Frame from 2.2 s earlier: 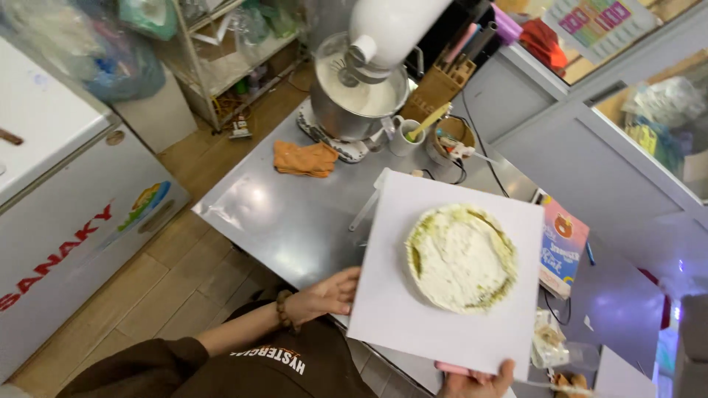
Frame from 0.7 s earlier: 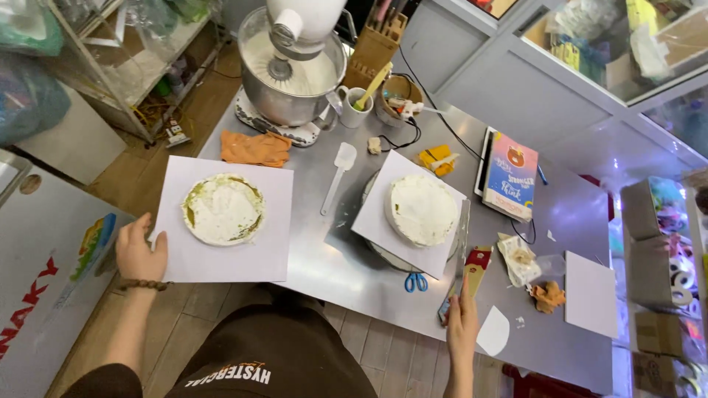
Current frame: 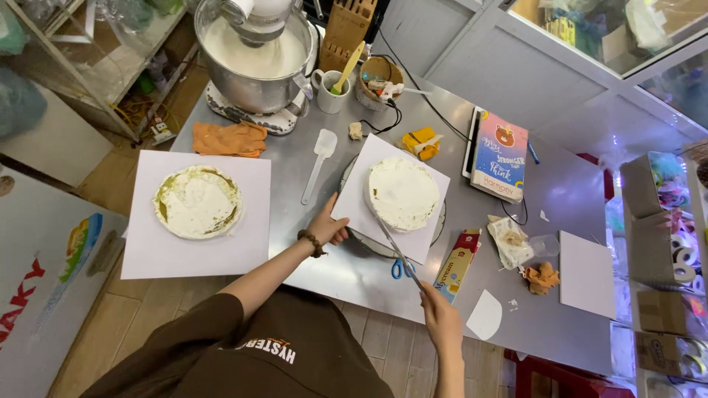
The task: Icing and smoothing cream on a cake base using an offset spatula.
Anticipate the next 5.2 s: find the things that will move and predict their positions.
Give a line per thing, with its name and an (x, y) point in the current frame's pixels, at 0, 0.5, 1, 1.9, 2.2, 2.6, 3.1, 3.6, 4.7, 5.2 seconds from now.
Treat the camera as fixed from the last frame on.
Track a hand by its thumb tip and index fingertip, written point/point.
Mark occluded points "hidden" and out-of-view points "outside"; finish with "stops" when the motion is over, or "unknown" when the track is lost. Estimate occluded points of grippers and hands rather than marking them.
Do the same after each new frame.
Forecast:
offset spatula with pink handle: (405, 263) (403, 294) (403, 287) (453, 274) (456, 253) (359, 262) (229, 204) (212, 215) (379, 257) (388, 246)
round metal cake turntable: (378, 243) (386, 251) (384, 252) (388, 252) (359, 227) stops
left hand: (345, 221)/(333, 197) (355, 239)/(333, 196) (355, 244)/(332, 199) (355, 241)/(330, 196) (361, 259)/(329, 218) (345, 259)/(334, 232) (229, 298)/(237, 282) (159, 287)/(132, 275) (312, 213)/(324, 190) (319, 217)/(335, 194)
right hand: (424, 300)/(422, 286) (408, 317)/(400, 316) (407, 305)/(398, 306) (454, 296)/(454, 277) (459, 276)/(454, 259) (373, 283)/(366, 268) (255, 230)/(247, 215) (239, 244)/(230, 229) (381, 279)/(385, 267) (391, 266)/(394, 258)

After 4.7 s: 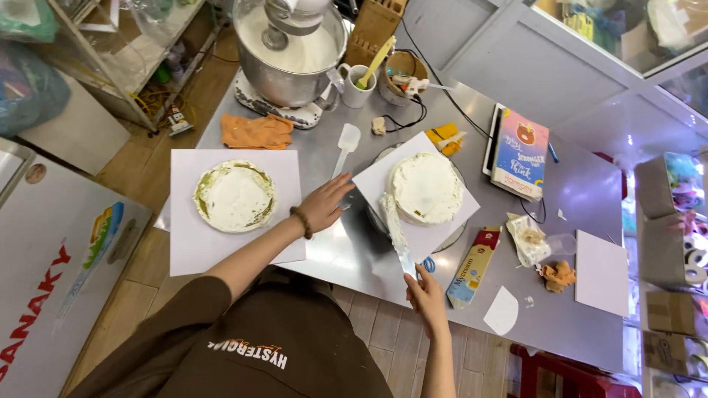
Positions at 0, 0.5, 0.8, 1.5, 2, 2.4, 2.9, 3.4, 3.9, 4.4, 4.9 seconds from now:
offset spatula with pink handle: (404, 254) (413, 244) (423, 237) (422, 235) (512, 241) (476, 200) (470, 212) (479, 207) (446, 214) (497, 194) (407, 165)
round metal cake turntable: (382, 222) (385, 224) (387, 229) (394, 237) (393, 236) (377, 223) (374, 223) (374, 223) (375, 223) (380, 229) (401, 240)
left hand: (337, 208)/(350, 186) (343, 212)/(360, 190) (345, 225)/(360, 201) (353, 247)/(364, 220) (351, 240)/(361, 216) (353, 201)/(361, 179) (353, 200)/(364, 174) (352, 200)/(364, 175) (352, 208)/(364, 181) (361, 223)/(361, 197) (381, 231)/(371, 215)
right hand: (407, 276)/(409, 265) (416, 264)/(418, 255) (427, 263)/(432, 252) (426, 261)/(431, 241) (507, 269)/(510, 254) (484, 220)/(477, 219) (477, 229)/(473, 223) (490, 239)/(490, 222) (458, 239)/(458, 222) (510, 228)/(505, 203) (432, 160)/(433, 162)

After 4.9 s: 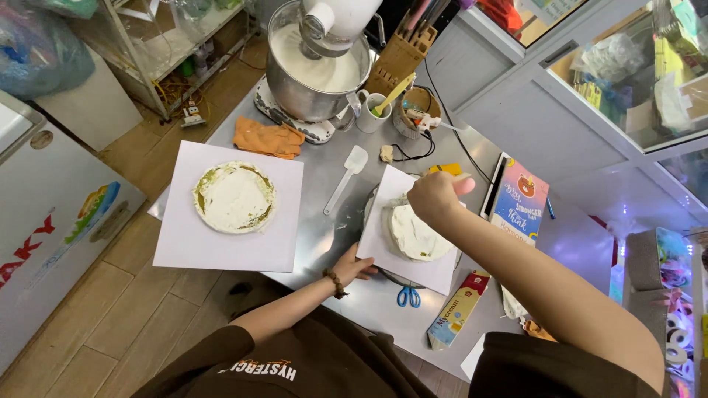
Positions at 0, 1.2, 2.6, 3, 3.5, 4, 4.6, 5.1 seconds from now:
offset spatula with pink handle: (407, 199) (410, 212) (418, 208) (413, 226) (411, 212) (410, 209) (410, 231) (412, 220)
round metal cake turntable: (389, 272) (383, 269) (371, 250) (367, 224) (376, 257) (367, 230) (374, 255) (388, 273)
left hand: (371, 259)/(364, 242) (369, 238)/(361, 236) (372, 229)/(353, 221) (378, 269)/(361, 252) (364, 230)/(355, 223) (381, 273)/(372, 258) (367, 224)/(355, 217) (378, 250)/(362, 233)
right hand: (432, 199)/(433, 201) (435, 208)/(434, 213) (442, 205)/(438, 212) (440, 213)/(439, 220) (437, 207)/(435, 213) (437, 203)/(433, 208) (437, 216)/(435, 222) (439, 208)/(438, 216)

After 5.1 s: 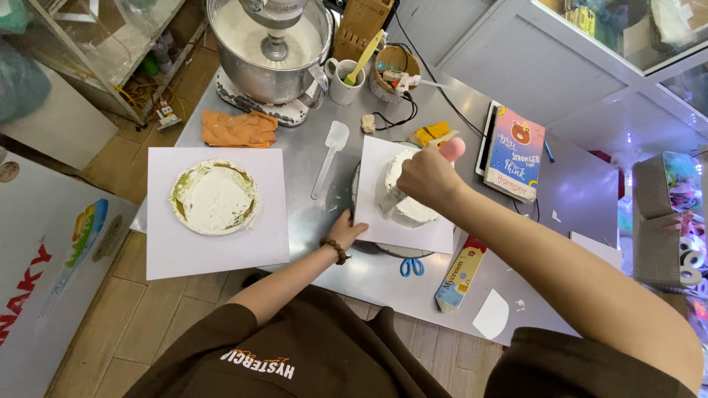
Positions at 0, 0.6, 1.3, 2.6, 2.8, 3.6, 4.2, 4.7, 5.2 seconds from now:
offset spatula with pink handle: (398, 192) (403, 197) (408, 221) (489, 205) (458, 208) (462, 189) (474, 201) (477, 199) (463, 227)
white frosted cake on square white board: (406, 197) (407, 195) (409, 194) (420, 186) (419, 189) (424, 194) (425, 195) (423, 197) (420, 199)
round metal cake turntable: (385, 248) (360, 215) (358, 201) (367, 226) (367, 227) (362, 210) (380, 239) (369, 225) (390, 247)
left hand: (371, 227)/(354, 211) (385, 246)/(372, 235) (344, 189)/(356, 208) (319, 182)/(355, 195) (318, 179)/(355, 193) (314, 169)/(346, 176) (314, 170)/(346, 178) (321, 167)/(344, 180) (320, 178)/(348, 195)
right hand: (424, 176)/(424, 184) (430, 187)/(429, 191) (436, 207)/(435, 211) (513, 232)/(503, 215) (468, 239)/(468, 219) (472, 226)/(468, 208) (490, 235)/(485, 217) (492, 233)/(488, 217) (481, 250)/(477, 236)

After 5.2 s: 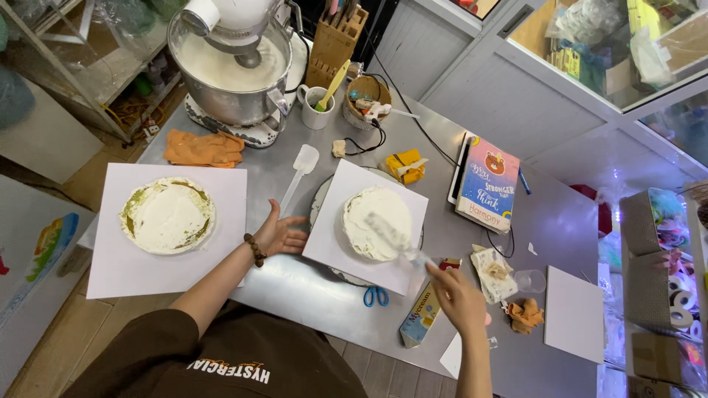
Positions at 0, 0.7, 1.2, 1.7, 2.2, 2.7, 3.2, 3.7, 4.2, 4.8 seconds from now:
offset spatula with pink handle: (415, 255) (427, 230) (395, 243) (409, 228) (413, 220) (429, 234) (418, 255) (404, 265) (405, 273) (398, 272)
round metal cake turntable: (343, 273) (314, 235) (314, 239) (340, 267) (326, 256) (322, 226) (340, 256) (345, 269) (332, 243) (331, 249)
left hand: (270, 199)/(305, 218) (249, 194)/(289, 193) (258, 207)/(303, 218) (252, 200)/(302, 207) (260, 196)/(303, 207) (268, 200)/(309, 217) (284, 229)/(325, 255) (278, 230)/(323, 243) (277, 224)/(326, 235) (254, 211)/(305, 206)
right hand: (432, 280)/(428, 265) (441, 263)/(439, 245) (414, 266)/(410, 251) (424, 255)/(419, 245) (424, 246)/(420, 232) (442, 266)/(439, 252) (430, 290)/(430, 277) (415, 294)/(415, 279) (415, 305)/(416, 292) (407, 300)/(408, 287)

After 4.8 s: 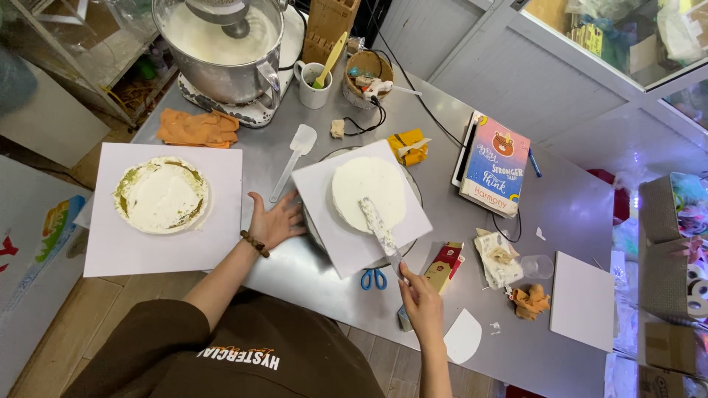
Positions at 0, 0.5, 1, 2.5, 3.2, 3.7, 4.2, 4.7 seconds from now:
offset spatula with pink handle: (393, 255) (443, 202) (267, 219) (230, 177) (251, 131) (261, 74) (284, 141) (282, 13)
green cake layer with patchy cream on large white board: (163, 198) (163, 198) (163, 198) (205, 205) stops
round metal cake turntable: (314, 229) (309, 251) (215, 231) stops
left hand: (245, 192)/(299, 189) (283, 213)/(321, 238) (258, 244)/(270, 238) (156, 272)/(150, 276) (158, 272)/(152, 276) (157, 272)/(152, 275) (155, 271)/(152, 272) (155, 272)/(147, 277)
right hand: (401, 284)/(403, 271) (456, 245)/(451, 220) (285, 248)/(277, 227) (238, 211)/(241, 188) (244, 169)/(249, 146) (262, 85)/(258, 91) (296, 162)/(294, 155) outside

